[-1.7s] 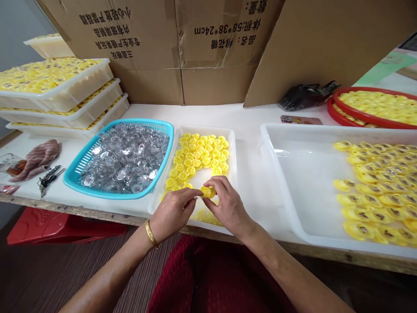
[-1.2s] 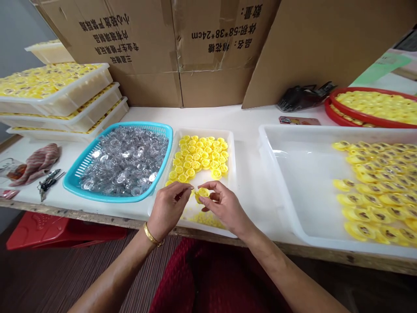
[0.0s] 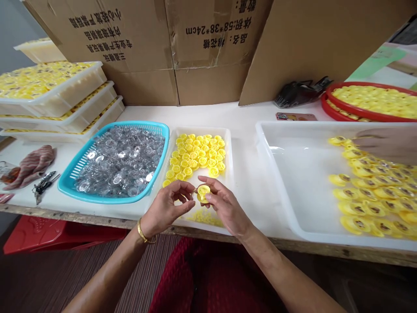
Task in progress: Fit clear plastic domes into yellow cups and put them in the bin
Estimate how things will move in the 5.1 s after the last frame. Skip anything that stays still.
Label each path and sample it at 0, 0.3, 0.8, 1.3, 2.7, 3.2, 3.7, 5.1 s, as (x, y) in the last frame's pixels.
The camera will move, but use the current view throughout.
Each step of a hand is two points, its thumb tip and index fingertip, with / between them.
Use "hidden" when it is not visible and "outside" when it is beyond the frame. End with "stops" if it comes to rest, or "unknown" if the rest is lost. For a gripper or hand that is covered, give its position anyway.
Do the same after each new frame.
yellow plastic cup: (203, 193) (205, 193) (205, 194) (205, 197) (208, 190) (206, 195) (214, 194) (343, 185)
clear plastic dome: (194, 191) (195, 190) (200, 191) (200, 194) (205, 189) (204, 192) (210, 192) (321, 183)
left hand: (194, 201)/(193, 191) (197, 198)/(198, 189) (202, 197)/(205, 189) (201, 198)/(205, 193) (212, 193)/(207, 195) (204, 189)/(202, 199) (213, 198)/(211, 194) (197, 201)/(197, 192)
right hand: (206, 193)/(200, 179) (207, 190)/(201, 184) (207, 188)/(197, 186) (207, 186)/(207, 195) (207, 190)/(208, 185) (210, 185)/(203, 187) (211, 195)/(209, 189) (325, 178)/(321, 175)

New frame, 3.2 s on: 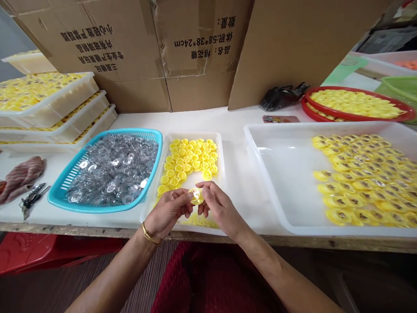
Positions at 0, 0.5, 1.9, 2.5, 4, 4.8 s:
yellow plastic cup: (197, 197) (203, 195) (316, 181) hidden hidden (318, 177)
clear plastic dome: (197, 195) (202, 194) (305, 179) hidden hidden hidden
yellow plastic cup: hidden hidden hidden hidden (173, 201) (210, 191)
left hand: (196, 192)/(196, 201) (205, 200)/(204, 196) (191, 204)/(191, 195) (192, 204)/(193, 200) (120, 177)/(125, 175) (199, 214)/(203, 213)
right hand: (202, 188)/(196, 190) (204, 197)/(201, 191) (309, 175)/(305, 173) unknown

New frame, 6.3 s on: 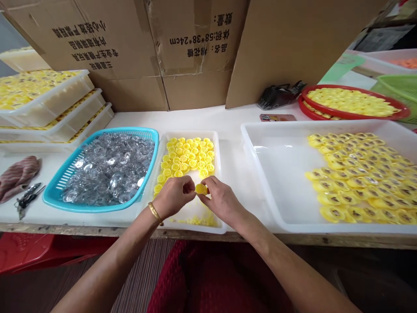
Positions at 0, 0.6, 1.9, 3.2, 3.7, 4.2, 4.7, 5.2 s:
yellow plastic cup: (201, 189) (193, 190) (196, 188) (198, 187) (199, 186) (196, 190) (192, 194) (194, 193)
left hand: (193, 193)/(193, 194) (186, 182)/(189, 183) (185, 197)/(187, 196) (191, 188)/(190, 190) (191, 180)/(192, 180) (139, 177)/(144, 179) (126, 182)/(127, 188) (179, 181)/(182, 179)
right hand: (202, 194)/(201, 189) (191, 194)/(195, 188) (195, 193)/(195, 183) (197, 191)/(197, 183) (196, 191)/(197, 183) (191, 195)/(198, 186) (188, 198)/(194, 190) (191, 196)/(195, 189)

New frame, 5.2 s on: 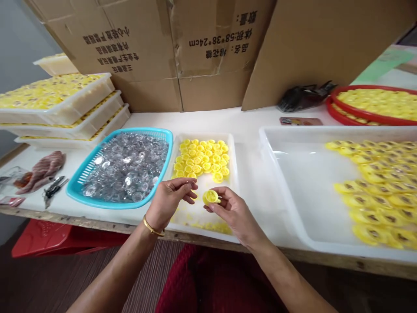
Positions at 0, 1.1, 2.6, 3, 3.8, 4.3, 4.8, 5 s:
yellow plastic cup: (210, 197) (213, 196) (212, 197) (210, 198) (210, 198) (210, 197) (227, 186) (233, 185)
clear plastic dome: (194, 184) (205, 198) (209, 195) (208, 196) hidden hidden (207, 187) (209, 185)
left hand: (196, 184)/(198, 183) (207, 198)/(206, 197) (210, 196)/(211, 193) (211, 203)/(212, 194) (202, 201)/(207, 190) (205, 199)/(206, 191) (195, 194)/(200, 193) (205, 194)/(205, 193)
right hand: (208, 201)/(211, 193) (210, 203)/(210, 193) (211, 203)/(206, 191) (211, 204)/(205, 191) (211, 204)/(206, 191) (211, 204)/(206, 193) (225, 191)/(225, 181) (231, 189)/(231, 179)

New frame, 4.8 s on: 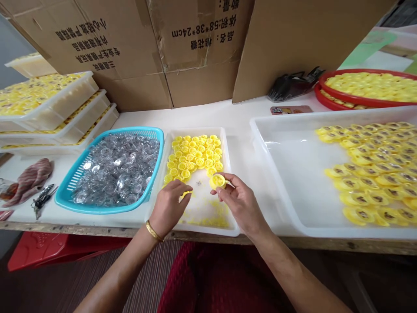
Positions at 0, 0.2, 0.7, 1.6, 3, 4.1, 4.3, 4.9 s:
yellow plastic cup: (218, 181) (224, 179) (224, 183) (210, 188) (213, 191) (292, 155) (341, 152) hidden
clear plastic dome: (199, 183) (201, 182) (204, 177) (198, 185) (213, 189) (293, 154) hidden hidden
left hand: (188, 192)/(193, 190) (199, 191)/(198, 190) (202, 177)/(206, 177) (198, 181)/(200, 182) (215, 192)/(211, 186) unknown
right hand: (216, 187)/(216, 176) (222, 184)/(222, 174) (220, 189)/(221, 177) (207, 194)/(208, 181) (216, 191)/(213, 179) (294, 154)/(288, 151) (340, 146)/(344, 146) unknown

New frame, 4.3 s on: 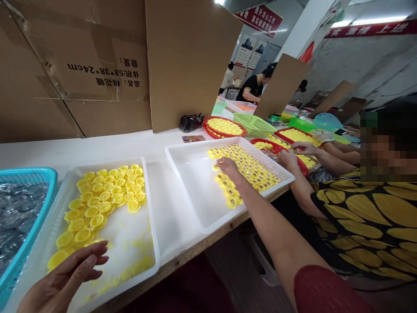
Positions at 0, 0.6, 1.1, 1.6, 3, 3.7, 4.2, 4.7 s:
yellow plastic cup: hidden hidden (82, 254) (87, 251) (103, 246) (103, 242) (99, 241) (98, 238)

